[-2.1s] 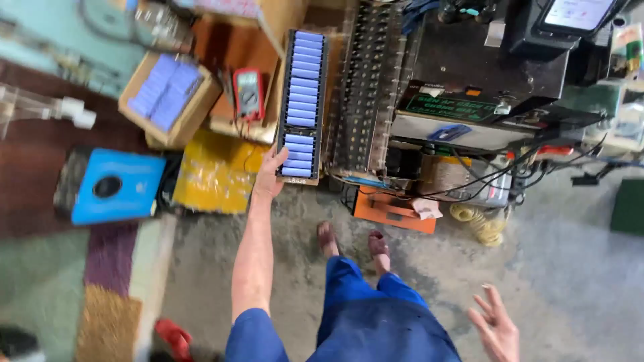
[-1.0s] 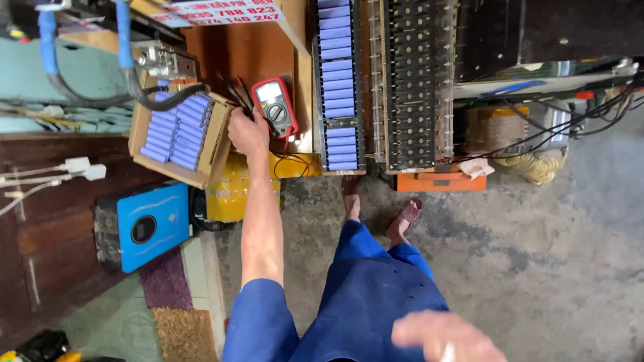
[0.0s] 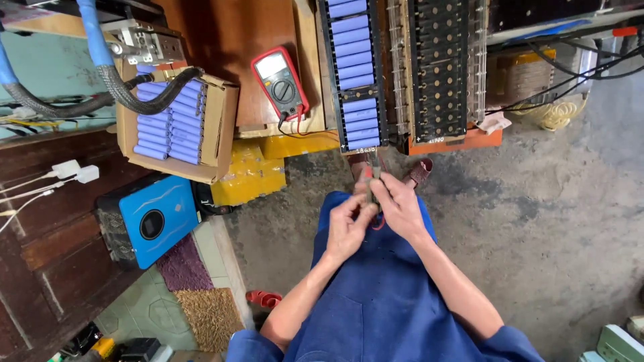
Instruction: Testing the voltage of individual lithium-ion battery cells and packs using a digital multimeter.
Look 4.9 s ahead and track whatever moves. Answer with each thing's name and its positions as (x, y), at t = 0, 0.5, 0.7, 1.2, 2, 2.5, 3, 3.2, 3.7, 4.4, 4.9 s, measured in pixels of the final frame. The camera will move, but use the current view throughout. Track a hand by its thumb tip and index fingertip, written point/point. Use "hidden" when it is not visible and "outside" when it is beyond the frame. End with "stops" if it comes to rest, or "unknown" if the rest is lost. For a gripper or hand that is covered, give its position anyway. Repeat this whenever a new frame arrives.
red multimeter probe: (367, 184) (337, 161) (338, 161) (337, 161) (333, 153) (336, 152) (336, 151) (331, 147) (334, 145) (334, 143) (332, 135)
black multimeter probe: (376, 171) (398, 156) (395, 154) (394, 153) (397, 147) (393, 144) (392, 143) (394, 140) (391, 135) (391, 134) (390, 126)
left hand: (372, 206)/(373, 209) (331, 174)/(334, 160) (332, 174)/(335, 161) (330, 171)/(334, 159) (326, 164)/(329, 152) (328, 162)/(332, 150) (328, 163)/(331, 150) (325, 159)/(328, 147) (327, 155)/(329, 143) (326, 153)/(329, 141) (325, 149)/(328, 136)
right hand: (377, 182)/(370, 182) (401, 162)/(401, 151) (402, 161)/(401, 152) (406, 159)/(402, 150) (406, 154)/(404, 144) (404, 150)/(399, 143) (406, 148)/(399, 142) (404, 148)/(401, 138) (400, 142)/(398, 133) (401, 142)/(399, 132) (400, 133)/(398, 124)

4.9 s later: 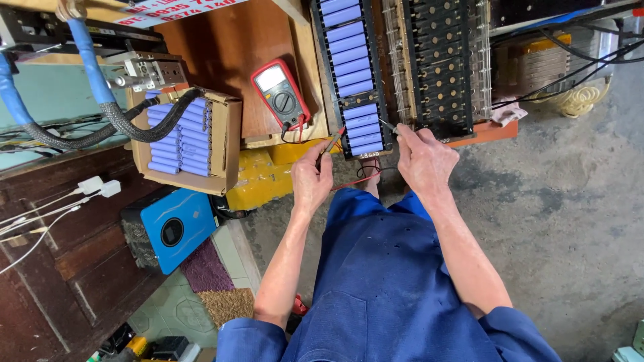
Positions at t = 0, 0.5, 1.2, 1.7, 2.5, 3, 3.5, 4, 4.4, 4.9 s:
red multimeter probe: (333, 142) (332, 140) (330, 131) (331, 128) (323, 108) (325, 105) (325, 105) (321, 97) stops
black multimeter probe: (392, 128) (392, 127) (392, 117) (390, 116) (391, 95) (386, 92) (386, 93) (387, 88) (385, 81) (384, 81)
left hand: (326, 157)/(329, 143) (324, 155)/(328, 143) (321, 145)/(325, 133) (321, 144)/(327, 132) (318, 122)/(321, 110) (317, 119)/(321, 108) (317, 119)/(321, 107) (314, 113)/(316, 101) (317, 110)/(320, 98) (317, 110)/(321, 98)
right hand: (401, 137)/(398, 127) (402, 135)/(397, 127) (401, 127)/(399, 118) (399, 126)/(396, 118) (400, 106)/(397, 95) (396, 102)/(392, 93) (396, 103)/(392, 94) (397, 98)/(394, 87) (394, 91)/(390, 81) (393, 92)/(390, 81)

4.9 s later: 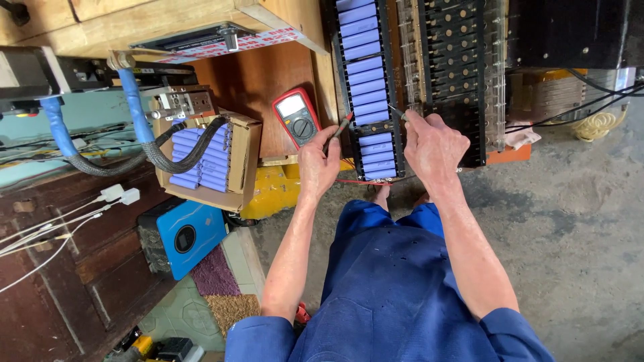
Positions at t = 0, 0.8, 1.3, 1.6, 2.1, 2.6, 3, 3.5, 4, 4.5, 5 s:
red multimeter probe: (342, 126) (342, 118) (341, 118) (341, 118) (338, 106) (339, 108) (340, 108) (340, 99) (338, 101) (338, 102) (338, 91)
black multimeter probe: (401, 115) (402, 106) (401, 105) (401, 105) (403, 96) (400, 94) (399, 94) (399, 86) (398, 83) (398, 84) (398, 74)
left hand: (335, 140)/(340, 128) (333, 131)/(337, 119) (332, 133)/(337, 121) (331, 133)/(337, 120) (330, 122)/(335, 110) (330, 121)/(335, 109) (332, 122)/(337, 110) (333, 116)/(336, 104) (333, 117)/(337, 103) (333, 118)/(335, 103) (332, 108)/(334, 93)
right hand: (409, 126)/(406, 115) (411, 115)/(408, 106) (409, 116)/(405, 106) (410, 115)/(405, 106) (412, 109)/(410, 98) (409, 106)/(404, 96) (409, 105)/(405, 95) (408, 99)/(406, 86) (406, 96)/(404, 83) (408, 93)/(404, 82) (409, 85)/(404, 73)

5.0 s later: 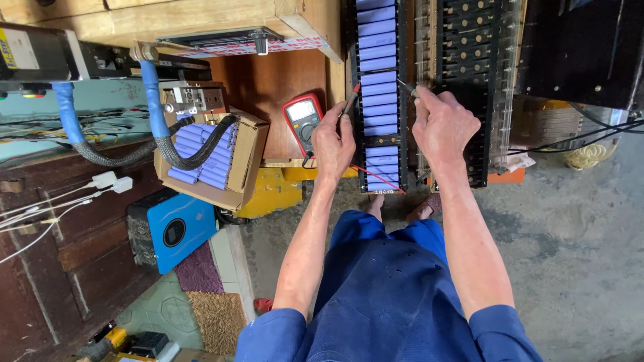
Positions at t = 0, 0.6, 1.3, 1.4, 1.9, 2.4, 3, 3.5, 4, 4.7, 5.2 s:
red multimeter probe: (350, 101) (350, 101) (351, 85) (351, 85) (351, 86) (351, 85) (350, 72) (351, 72) (351, 70) (349, 61) (350, 61)
black multimeter probe: (411, 89) (408, 90) (412, 70) (410, 73) (410, 73) (409, 72) (410, 62) (409, 61) (412, 60) (411, 48) (409, 47)
left hand: (343, 117)/(346, 102) (344, 117)/(346, 102) (346, 102)/(346, 88) (346, 102)/(347, 88) (346, 103)/(347, 88) (347, 102)/(348, 87) (346, 89)/(346, 76) (347, 90)/(348, 75) (348, 89)/(348, 75) (347, 78)/(348, 64) (348, 77)/(349, 62)
right hand: (420, 102)/(417, 89) (417, 103)/(415, 89) (423, 83)/(419, 70) (420, 85)/(416, 72) (419, 85)/(415, 72) (420, 86)/(416, 72) (419, 74)/(415, 61) (419, 73)/(414, 61) (421, 72)/(416, 59) (418, 60)/(414, 46) (419, 60)/(414, 46)

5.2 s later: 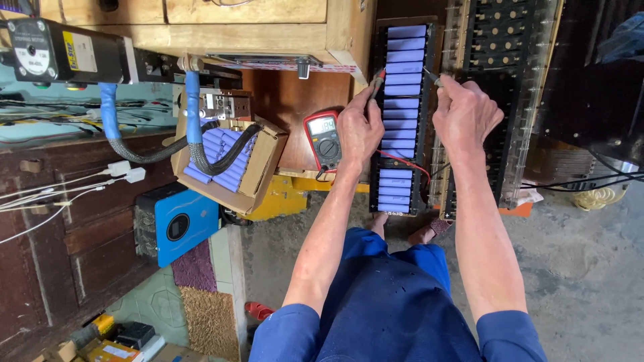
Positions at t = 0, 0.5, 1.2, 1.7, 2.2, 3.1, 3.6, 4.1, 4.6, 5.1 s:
red multimeter probe: (376, 85) (378, 75) (378, 76) (385, 89) (383, 76) (385, 79) (387, 78) (385, 69) stops
black multimeter probe: (435, 78) (439, 68) (437, 68) (444, 85) (449, 74) (445, 74) (445, 73) (451, 68) (448, 65) (447, 64)
left hand: (373, 101)/(374, 86) (374, 91)/(373, 77) (373, 92)/(374, 78) (380, 105)/(382, 92) (378, 93)/(381, 80) (381, 94)/(382, 81) (381, 94)/(382, 81) (380, 88)/(379, 73) stops
right hand: (443, 92)/(439, 78) (447, 83)/(443, 70) (443, 82)/(440, 68) (452, 96)/(448, 83) (458, 88)/(455, 74) (452, 89)/(449, 75) (451, 89)/(449, 74) (459, 83)/(456, 69) (453, 78)/(452, 64) (464, 78)/(452, 63)

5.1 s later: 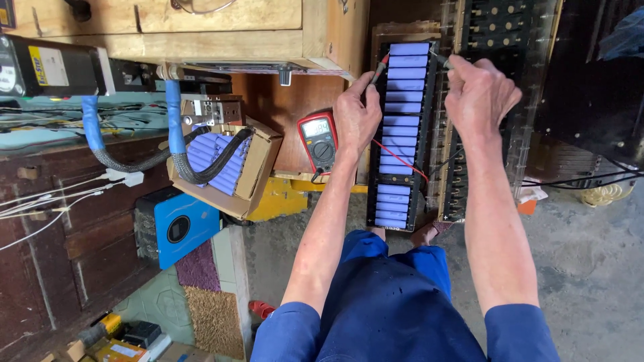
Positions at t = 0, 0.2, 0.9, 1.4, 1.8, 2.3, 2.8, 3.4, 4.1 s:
left hand: (369, 86)/(373, 71) (371, 86)/(373, 70) (369, 90)/(372, 72) (369, 91)/(371, 71) (366, 91)/(369, 70) (367, 94)/(373, 68) (358, 101)/(367, 72) (369, 101)/(370, 79) (363, 98)/(362, 89)

